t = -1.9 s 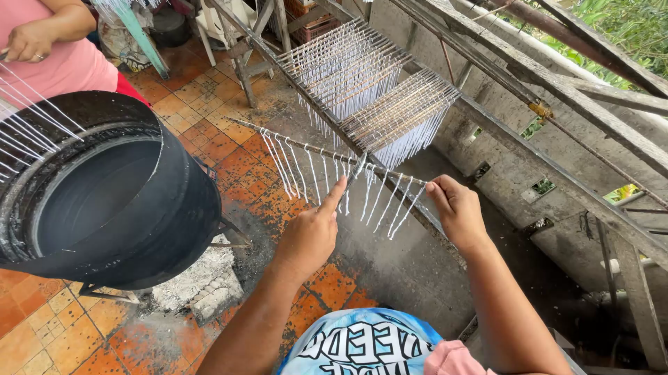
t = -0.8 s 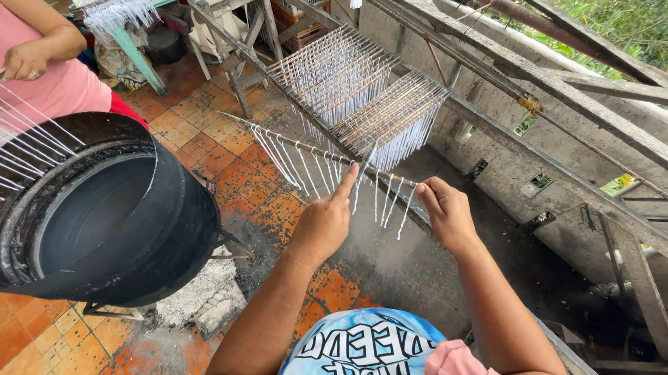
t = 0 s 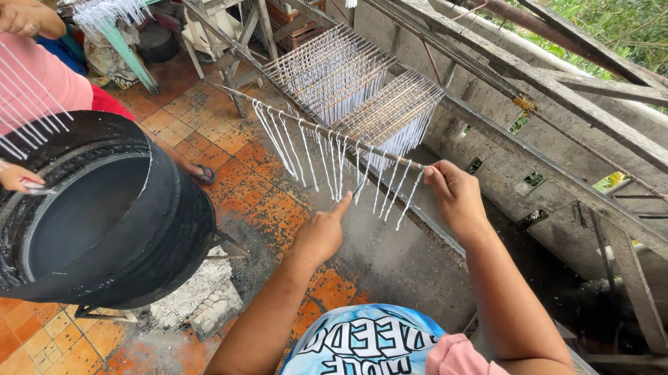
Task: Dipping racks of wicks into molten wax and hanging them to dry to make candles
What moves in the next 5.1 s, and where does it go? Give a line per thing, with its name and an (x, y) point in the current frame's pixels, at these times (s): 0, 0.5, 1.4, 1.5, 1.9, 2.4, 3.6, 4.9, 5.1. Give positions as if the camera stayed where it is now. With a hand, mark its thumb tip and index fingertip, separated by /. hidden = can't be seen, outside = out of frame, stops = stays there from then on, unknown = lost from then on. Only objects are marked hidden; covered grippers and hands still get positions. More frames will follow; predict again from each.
wooden stick with waxed white wicks: (332, 135) (335, 131) (336, 143) (338, 145) (338, 143) (338, 140) (351, 155) (353, 163) (354, 163)
knife with black handle: (357, 190) (333, 234) (334, 164) (323, 162) (328, 160) (349, 163) (332, 168) (295, 161) (303, 163)
left hand: (335, 226)/(349, 196) (310, 259)/(327, 238) (311, 208)/(321, 168) (303, 206)/(311, 168) (308, 200)/(317, 164) (327, 200)/(338, 167) (306, 209)/(317, 173) (277, 199)/(282, 163) (283, 202)/(289, 167)
right hand: (429, 170)/(426, 183) (440, 162)/(435, 178) (439, 173)/(435, 187) (440, 173)/(437, 187) (441, 173)/(437, 186) (442, 171)/(436, 186) (457, 183)/(454, 200) stops

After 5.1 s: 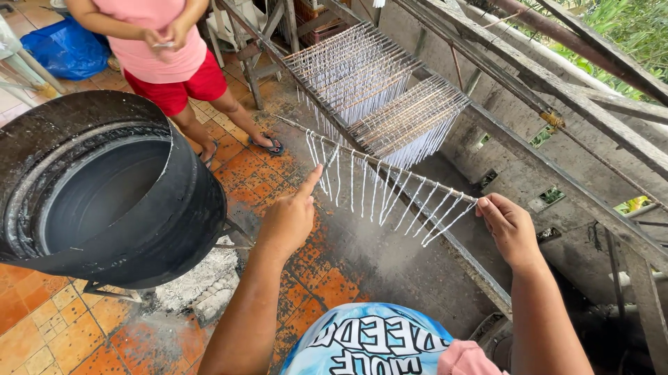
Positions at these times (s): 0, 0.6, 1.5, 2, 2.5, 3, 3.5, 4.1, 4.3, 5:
wooden stick with waxed white wicks: (378, 166) (375, 168) (376, 167) (391, 158) (382, 166) (373, 169) (381, 166) (413, 142) (434, 138) (492, 132)
knife with black handle: (329, 161) (318, 157) (295, 146) (316, 162) (321, 132) (297, 126) (348, 146) (450, 134) (492, 134) (365, 57)
left hand: (306, 199)/(314, 164) (296, 195)/(304, 160) (280, 185)/(285, 149) (301, 202)/(307, 166) (303, 172)/(313, 134) (279, 167)/(287, 128) (325, 190)/(334, 149) (417, 176)/(441, 138) (451, 174)/(479, 138) (379, 81)/(377, 62)
right hand: (482, 199)/(477, 216) (479, 200)/(473, 217) (484, 201)/(478, 218) (504, 195)/(500, 216) (495, 206)/(491, 225) (484, 213)/(479, 232) (490, 218)/(484, 238) (532, 196)/(523, 216) (548, 185)/(539, 205) (616, 164)/(613, 183)

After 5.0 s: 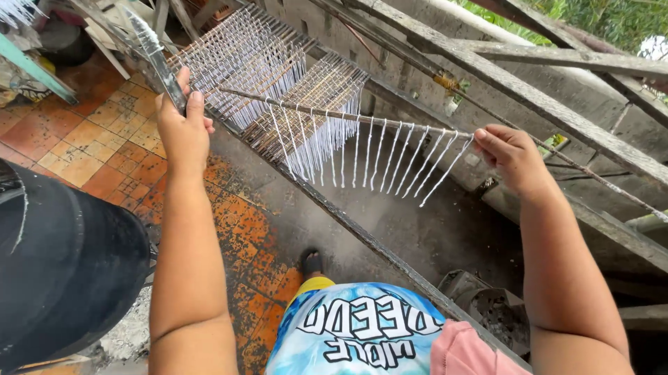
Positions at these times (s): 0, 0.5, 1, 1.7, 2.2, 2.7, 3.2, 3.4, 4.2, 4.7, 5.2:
wooden stick with waxed white wicks: (353, 121) (381, 132) (357, 141) (338, 126) (341, 127) (338, 106) hidden hidden hidden hidden hidden
knife with black handle: (162, 69) (251, 95) (269, 156) (278, 163) (276, 158) (286, 144) (324, 174) (310, 197) (49, 228) outside outside
left hand: (195, 94)/(186, 71) (274, 125)/(278, 120) (287, 172)/(284, 171) (290, 172)/(289, 173) (294, 171)/(289, 172) (289, 153)/(296, 153) (322, 189)/(332, 188) (313, 215)/(320, 214) (69, 243)/(66, 245) outside outside
right hand: (477, 133)/(479, 153) (492, 132)/(495, 146) (420, 105)/(433, 107) (382, 87)/(386, 87) (383, 91)/(387, 91) (363, 114)/(361, 112) (327, 154)/(326, 153) (312, 180)/(311, 180) (50, 210)/(58, 205) outside outside

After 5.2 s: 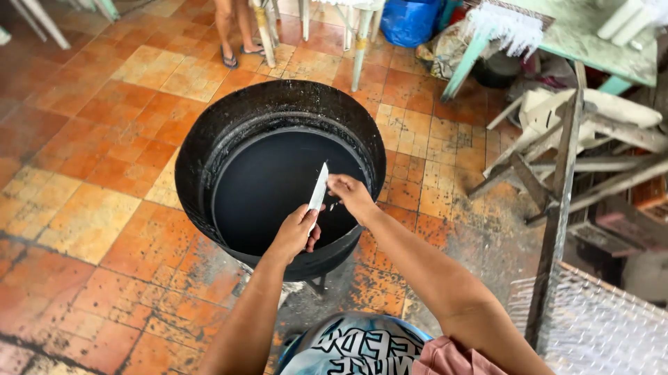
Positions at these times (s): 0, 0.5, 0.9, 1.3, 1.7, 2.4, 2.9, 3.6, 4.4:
knife with black handle: (316, 195) (342, 182) (327, 151) (330, 153) (312, 69) (424, 39) (466, 43) outside outside
left hand: (316, 212)/(323, 212) (344, 194)/(347, 195) (326, 169)/(316, 163) (332, 167)/(323, 156) (326, 80)/(318, 77) (430, 41)/(427, 45) (471, 44)/(472, 47) outside/(494, 2) outside/(468, 0)
right hand: (331, 184)/(327, 179) (346, 150)/(344, 163) (348, 141)/(341, 125) (338, 135)/(342, 146) (389, 129)/(388, 123) (494, 76)/(497, 83) (519, 62)/(518, 60) (561, 15)/(557, 18) (547, 32)/(551, 36)

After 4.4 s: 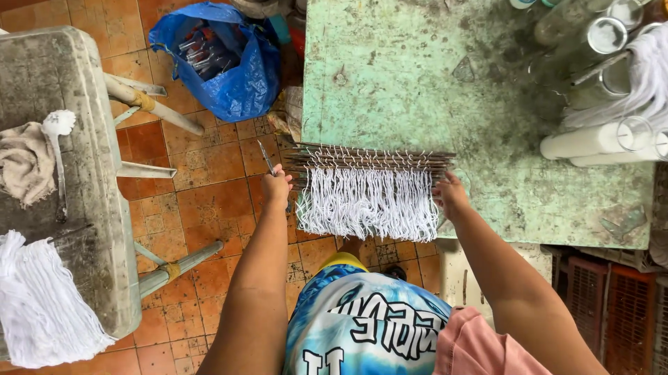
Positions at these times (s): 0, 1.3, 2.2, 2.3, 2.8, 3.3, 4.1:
knife with black handle: (269, 165) (273, 162) (278, 161) (277, 161) (276, 167) (278, 165) (275, 177)
left hand: (282, 171)/(279, 166) (285, 168)/(282, 164) (291, 167)/(287, 164) (291, 166)/(286, 164) (291, 163)/(290, 164) (293, 163)/(291, 160) (295, 172)/(291, 168)
right hand: (438, 182)/(450, 171) (449, 168)/(451, 172) (453, 167)/(454, 167) (453, 167)/(454, 168) (454, 164)/(457, 169) (454, 165)/(457, 164) (458, 172)/(463, 175)

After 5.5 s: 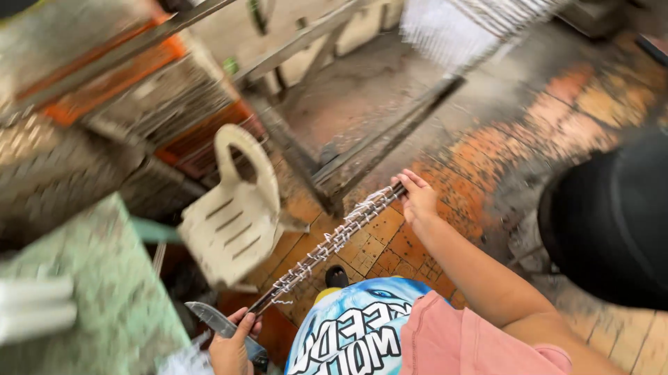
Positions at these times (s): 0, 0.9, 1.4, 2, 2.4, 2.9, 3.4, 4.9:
knife with black handle: (222, 328) (411, 113) (499, 37) outside outside outside outside hidden
bunch of sticks with loose white wicks: (332, 243) (518, 159) (607, 75) outside outside outside outside outside
left hand: (251, 313)/(245, 310) (429, 125)/(427, 120) (518, 46)/(515, 44) outside outside outside outside outside
right hand: (402, 179)/(403, 173) (629, 190)/(636, 191) outside outside outside outside outside (584, 222)/(576, 222)

